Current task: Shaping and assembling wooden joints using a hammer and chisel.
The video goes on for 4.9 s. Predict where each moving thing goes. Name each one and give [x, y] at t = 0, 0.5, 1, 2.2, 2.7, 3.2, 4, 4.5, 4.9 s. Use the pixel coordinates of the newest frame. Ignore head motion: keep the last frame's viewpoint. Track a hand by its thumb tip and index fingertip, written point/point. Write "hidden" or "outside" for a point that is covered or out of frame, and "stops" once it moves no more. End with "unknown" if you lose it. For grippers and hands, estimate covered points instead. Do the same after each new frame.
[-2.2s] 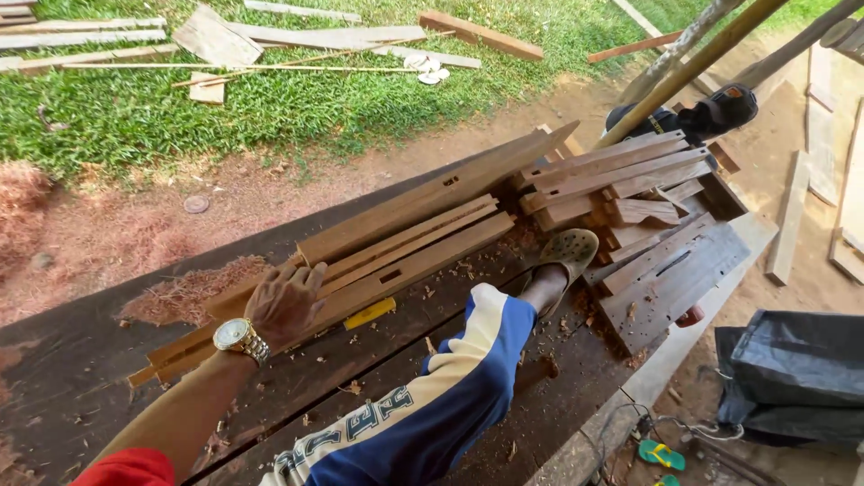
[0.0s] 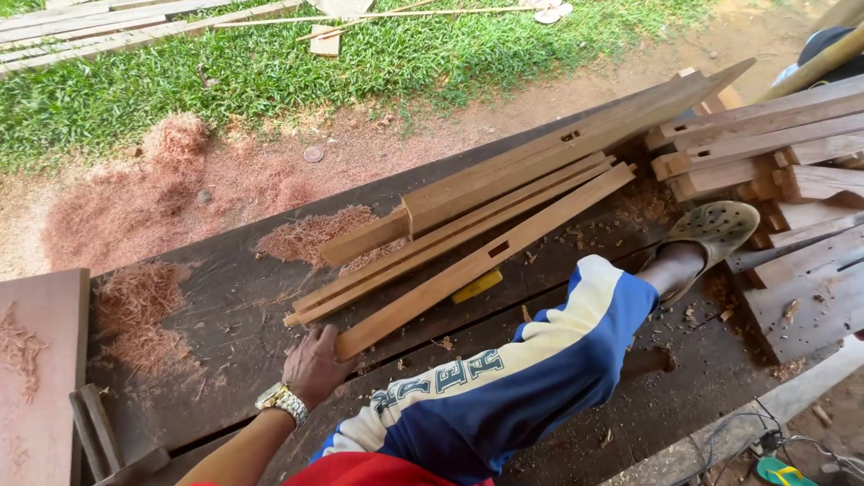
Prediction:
wooden rail with a mortise slot: [489, 257] [499, 257] [601, 248] [601, 390] [604, 388] [599, 377] [589, 391] [591, 395] [594, 399]
left hand: [358, 361]/[336, 337] [417, 324]/[399, 315] [475, 330]/[484, 293] [547, 393]/[561, 421] [527, 440]/[551, 385] [533, 423]/[560, 371] [515, 449]/[540, 395] stops

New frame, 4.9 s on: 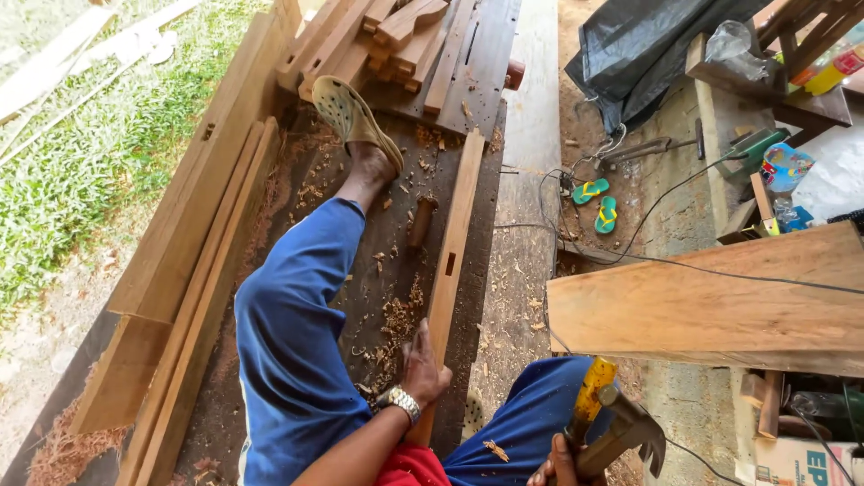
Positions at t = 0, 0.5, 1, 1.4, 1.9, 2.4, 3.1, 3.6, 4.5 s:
wooden rail with a mortise slot: [447, 281] [459, 275] [449, 288] [448, 289] [462, 271] [484, 280] stops
claw hammer: [610, 443] [624, 453] [603, 460] [603, 456] [604, 461] [587, 437] outside outside [535, 394]
yellow-handled chisel: [589, 401] [602, 409] [578, 413] [576, 409] [593, 398] [575, 372] [731, 453] [747, 441] [514, 324]
left hand: [443, 371]/[420, 316] [449, 365]/[429, 310] [444, 373]/[421, 319] [449, 369]/[425, 317] [464, 349]/[434, 310] [437, 329]/[443, 307] outside [524, 436]/[531, 433] [485, 350]/[495, 340]
right hand: [559, 441]/[559, 460] [570, 448]/[568, 466] [552, 454]/[553, 469] [552, 453]/[554, 462] [568, 441]/[569, 448] [551, 422]/[556, 419] outside outside [507, 389]/[515, 382]

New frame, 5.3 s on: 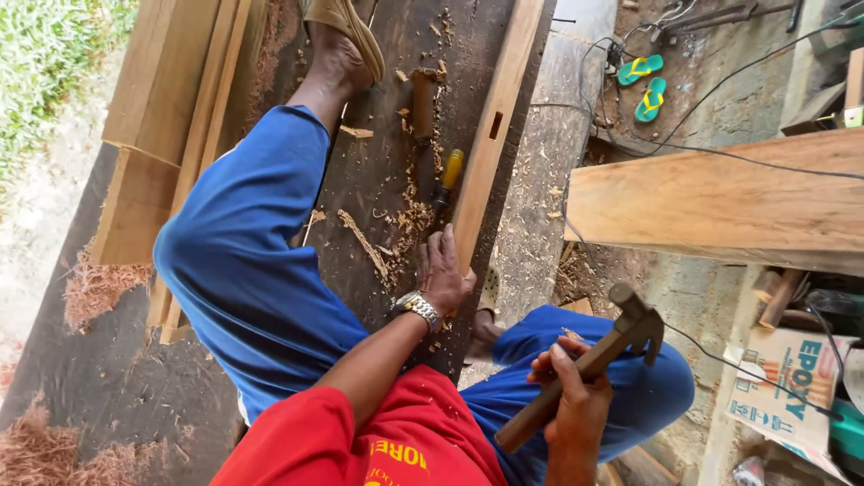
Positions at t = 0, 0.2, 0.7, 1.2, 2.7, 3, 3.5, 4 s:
wooden rail with a mortise slot: [491, 142] [494, 143] [472, 145] [468, 105] [474, 132] [459, 141] [458, 134] [478, 134]
claw hammer: [591, 364] [584, 373] [589, 374] [597, 359] [592, 386] [587, 403] [602, 410] [568, 384]
left hand: [473, 274]/[447, 226] [468, 273]/[450, 222] [461, 269]/[438, 217] [428, 239]/[412, 180] [456, 261]/[433, 206] [453, 260]/[427, 207] [463, 247]/[425, 193] [431, 167]/[410, 153]
right hand: [560, 349]/[566, 340] [554, 361]/[559, 352] [555, 360]/[561, 348] [559, 354]/[563, 346] [538, 396]/[549, 384] [535, 409]/[552, 391] [548, 414]/[563, 399] [523, 391]/[540, 381]

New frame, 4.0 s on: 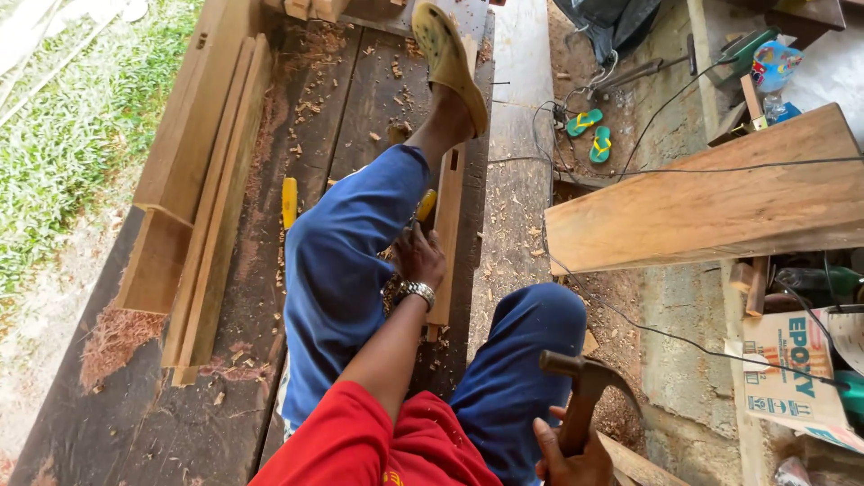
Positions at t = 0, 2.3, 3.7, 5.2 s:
claw hammer: [581, 412] [543, 428] stops
wooden-handled chisel: [398, 135] [486, 144] stops
left hand: [437, 231]/[418, 222] [507, 162]/[495, 163] stops
right hand: [539, 422]/[554, 414] [539, 453]/[559, 453] [538, 444]/[561, 451] [538, 436]/[559, 443]

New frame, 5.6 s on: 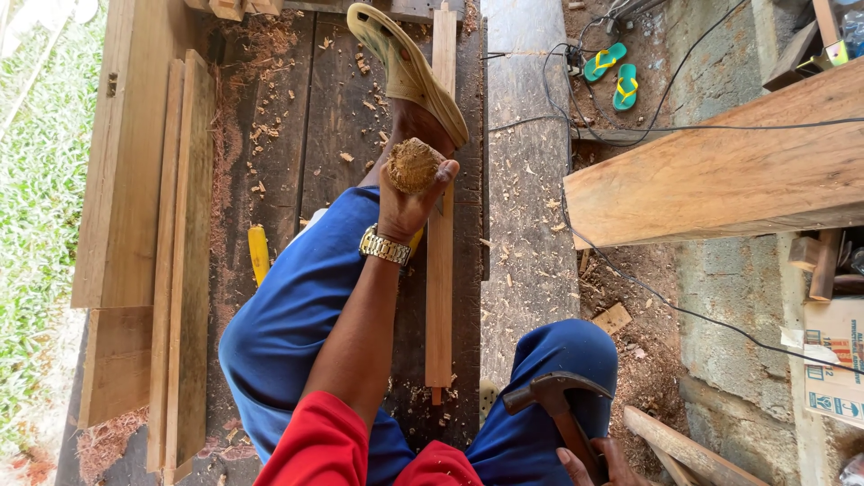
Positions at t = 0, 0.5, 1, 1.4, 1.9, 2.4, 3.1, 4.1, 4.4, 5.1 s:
claw hammer: [567, 424] [564, 427] [567, 425] [579, 387] [574, 318] [495, 177] [466, 196] [467, 200] [495, 216] [511, 210]
wooden-handled chisel: [413, 169] [418, 167] [427, 162] [432, 168] [434, 165] [439, 166] [433, 177] [425, 169] [414, 139] [414, 154]
left hand: [454, 163]/[447, 167] [458, 166]/[450, 168] [465, 164]/[456, 165] [467, 169]/[455, 172] [467, 170]/[457, 167] [469, 172]/[463, 156] [465, 174]/[457, 153] [450, 168]/[445, 144] [450, 147]/[445, 138] [446, 167]/[439, 152]
right hand: [564, 446]/[591, 444] [566, 464]/[595, 446] [572, 466]/[598, 444] [568, 434]/[600, 388] [559, 370]/[602, 309] [492, 248]/[523, 181] [487, 260]/[478, 188] [478, 266]/[481, 195] [496, 282]/[513, 214] [506, 277]/[529, 209]

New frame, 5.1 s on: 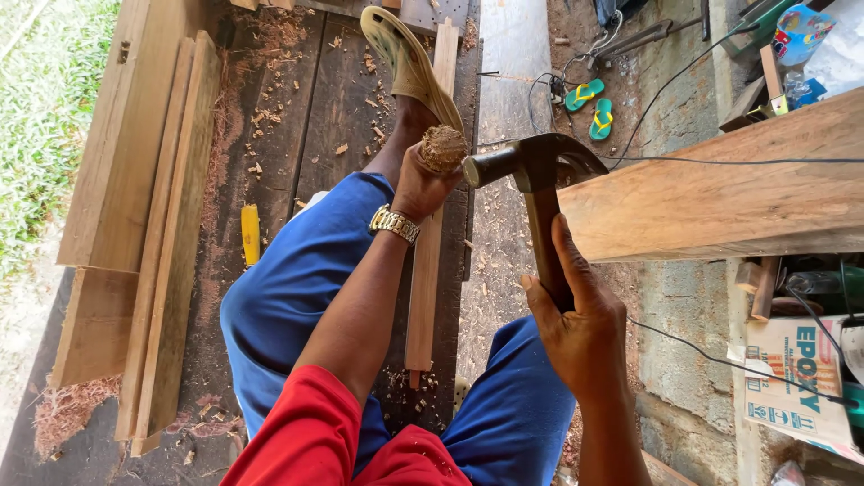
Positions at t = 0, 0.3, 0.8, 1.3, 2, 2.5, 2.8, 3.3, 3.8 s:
claw hammer: [544, 216] [540, 210] [487, 184] [537, 189] [612, 169] [485, 210] [508, 213] [526, 217] [475, 221]
wooden-handled chisel: [441, 153] [443, 159] [445, 163] [444, 155] [446, 170] [439, 176] [443, 163] [438, 187] [439, 198]
left hand: [470, 169]/[466, 154] [474, 175]/[468, 157] [474, 176]/[469, 155] [474, 165]/[469, 143] [473, 184]/[467, 167] [474, 187]/[467, 164] [473, 178]/[467, 159] [468, 196]/[461, 178] [470, 203]/[466, 187]
right hand: [527, 279]/[563, 218] [525, 275]/[560, 212] [492, 250]/[503, 187] [521, 257]/[556, 192] [553, 256]/[647, 192] [491, 272]/[502, 208] [503, 278]/[524, 212] [513, 283]/[543, 216] [490, 266]/[508, 214]

